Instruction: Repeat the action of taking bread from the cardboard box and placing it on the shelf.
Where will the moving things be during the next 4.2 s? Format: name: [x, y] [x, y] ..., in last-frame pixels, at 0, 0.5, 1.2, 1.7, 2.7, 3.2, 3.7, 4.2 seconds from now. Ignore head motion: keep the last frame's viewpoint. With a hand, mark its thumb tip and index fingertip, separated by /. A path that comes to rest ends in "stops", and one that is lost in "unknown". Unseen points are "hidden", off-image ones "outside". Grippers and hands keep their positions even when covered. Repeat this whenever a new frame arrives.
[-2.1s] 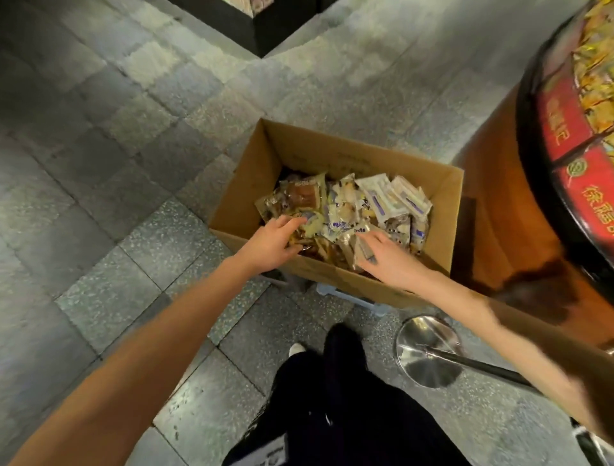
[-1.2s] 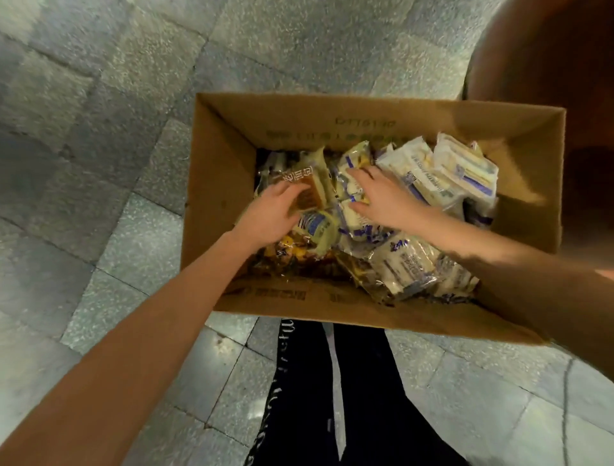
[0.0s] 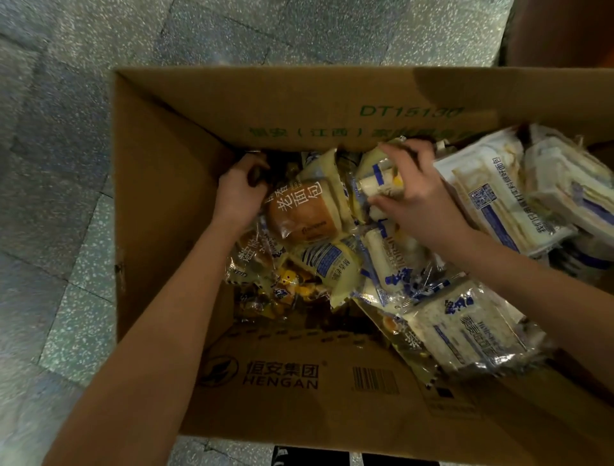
clear-wrapped white bread with blue label: [257, 173] [253, 179] [281, 210] [306, 211] hidden hidden hidden hidden
clear-wrapped white bread with blue label: [379, 180] [374, 191] [367, 201] [388, 192] hidden hidden hidden hidden
left hand: [257, 183]/[264, 165] [239, 182]/[246, 169] [271, 241]/[278, 197] [308, 227]/[286, 168] unknown
right hand: [376, 200]/[380, 148] [371, 185]/[370, 165] [370, 209]/[343, 178] [386, 192]/[377, 151] unknown

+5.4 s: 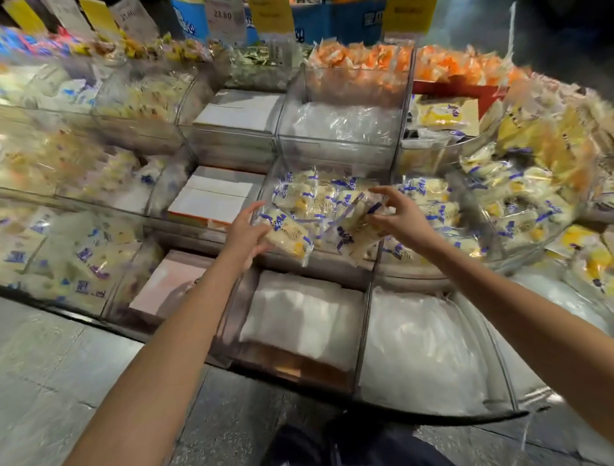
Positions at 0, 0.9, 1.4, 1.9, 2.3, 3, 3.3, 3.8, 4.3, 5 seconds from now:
clear-wrapped white bread with blue label: [286, 233] [294, 221] [291, 218] [283, 203] [283, 209] [286, 211] [287, 209] hidden hidden hidden
clear-wrapped white bread with blue label: [353, 226] [349, 229] [329, 224] [297, 232] [293, 236] [291, 245] [297, 243] [297, 243] hidden hidden
left hand: [270, 230]/[265, 204] [278, 226]/[300, 200] [284, 225]/[299, 194] [276, 192]/[287, 188] [274, 222]/[292, 194] [268, 227]/[271, 221] [273, 219]/[278, 211] [358, 202]/[366, 183] [500, 241]/[524, 216] outside
right hand: [367, 215]/[367, 187] [343, 208]/[352, 187] [323, 212]/[328, 180] [300, 216]/[303, 191] [292, 221]/[291, 197] [295, 242]/[289, 224] [304, 219]/[307, 206] [384, 207]/[394, 190] [533, 278]/[556, 254] outside

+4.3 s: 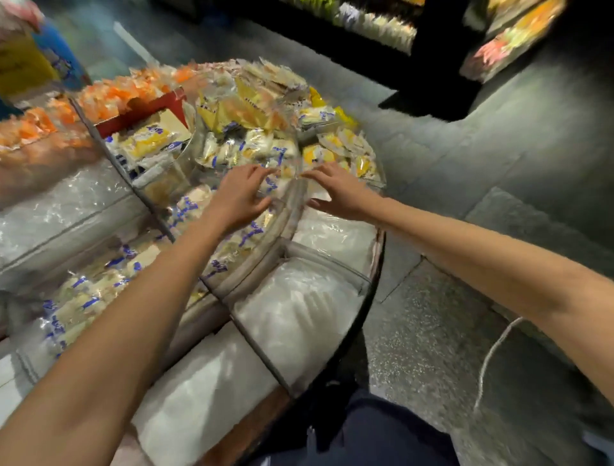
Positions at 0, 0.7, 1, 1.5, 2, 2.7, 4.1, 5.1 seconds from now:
left hand: [275, 197]/[273, 170] [594, 369]/outside outside outside outside outside outside outside
right hand: [310, 205]/[309, 178] outside outside outside outside outside outside outside

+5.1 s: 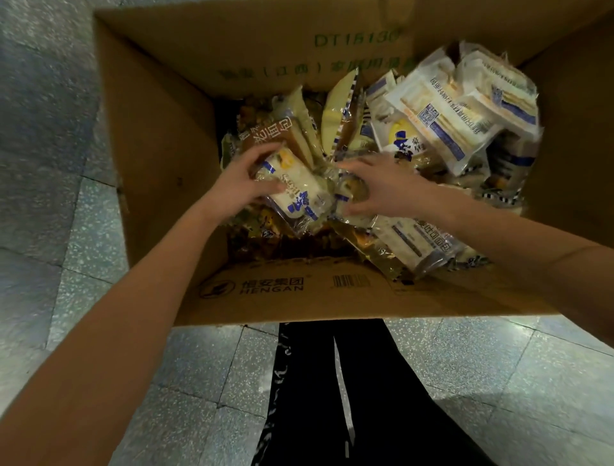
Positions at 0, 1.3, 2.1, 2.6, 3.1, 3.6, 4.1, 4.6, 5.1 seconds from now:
clear-wrapped white bread with blue label: [293, 189] [262, 177] outside hidden outside outside outside outside outside
clear-wrapped white bread with blue label: [353, 195] [353, 169] hidden hidden hidden hidden outside outside outside
left hand: [286, 188]/[283, 144] [253, 180]/[257, 152] outside unknown
right hand: [342, 212]/[333, 161] [334, 156]/[359, 134] unknown

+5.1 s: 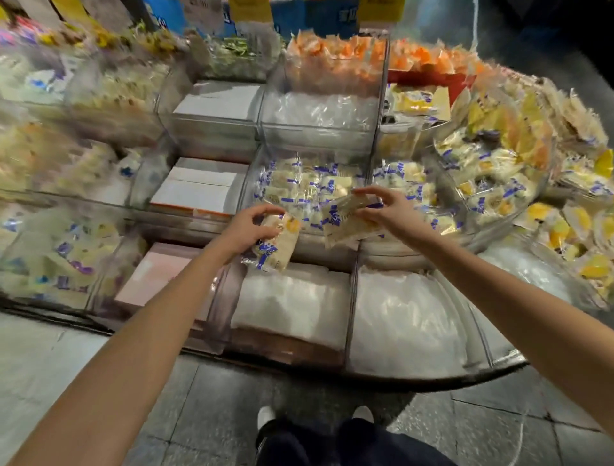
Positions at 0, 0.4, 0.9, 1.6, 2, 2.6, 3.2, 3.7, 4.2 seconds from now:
clear-wrapped white bread with blue label: [274, 242] [267, 201] [287, 194] [324, 174] [322, 169] [318, 166] [309, 167] [308, 163] [303, 161]
clear-wrapped white bread with blue label: [349, 218] [318, 190] [328, 194] [352, 171] [339, 170] [323, 186] [335, 172] [332, 170] [332, 165]
left hand: [278, 232]/[285, 212] [265, 194]/[282, 183] [286, 202]/[305, 199] [318, 168]/[338, 162] [309, 181]/[330, 159] [304, 177]/[311, 154] [303, 176]/[311, 158] [313, 178]/[324, 165] [302, 177]/[309, 162]
right hand: [355, 212]/[349, 190] [327, 195]/[321, 172] [337, 198]/[337, 176] [360, 176]/[360, 155] [345, 173]/[344, 153] [329, 195]/[323, 169] [352, 184]/[342, 160] [345, 181]/[336, 155] [334, 187]/[337, 163]

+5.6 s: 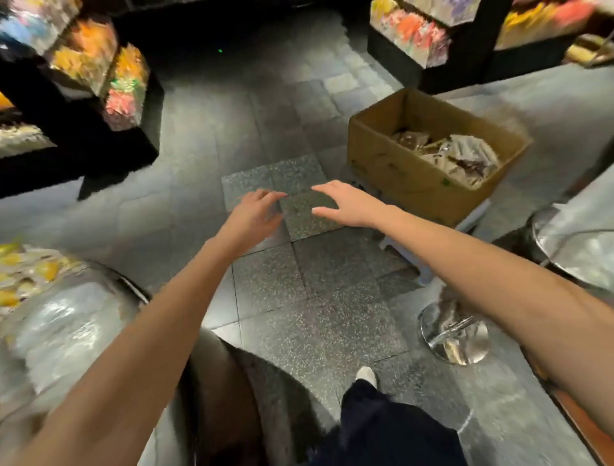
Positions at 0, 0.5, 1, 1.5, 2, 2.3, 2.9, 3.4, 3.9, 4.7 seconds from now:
clear-wrapped white bread with blue label: hidden hidden hidden [436, 161] [436, 161] [436, 161] [436, 161] [439, 162] [434, 153] [419, 139]
left hand: [283, 214]/[286, 194] [396, 136]/[400, 123] [414, 108]/[420, 101] [413, 101]/[421, 97] [422, 116]/[429, 115] [428, 124]/[435, 125] [430, 152]/[439, 151] [435, 160]/[440, 158] [427, 151]/[436, 149] [416, 138]/[422, 135]
right hand: [317, 208]/[317, 185] [414, 144]/[416, 130] [439, 114]/[445, 104] [445, 111]/[451, 105] [450, 125]/[453, 120] [455, 128]/[459, 125] [440, 156]/[446, 150] [453, 161]/[453, 157] [459, 152]/[460, 154] [433, 159]/[435, 149]

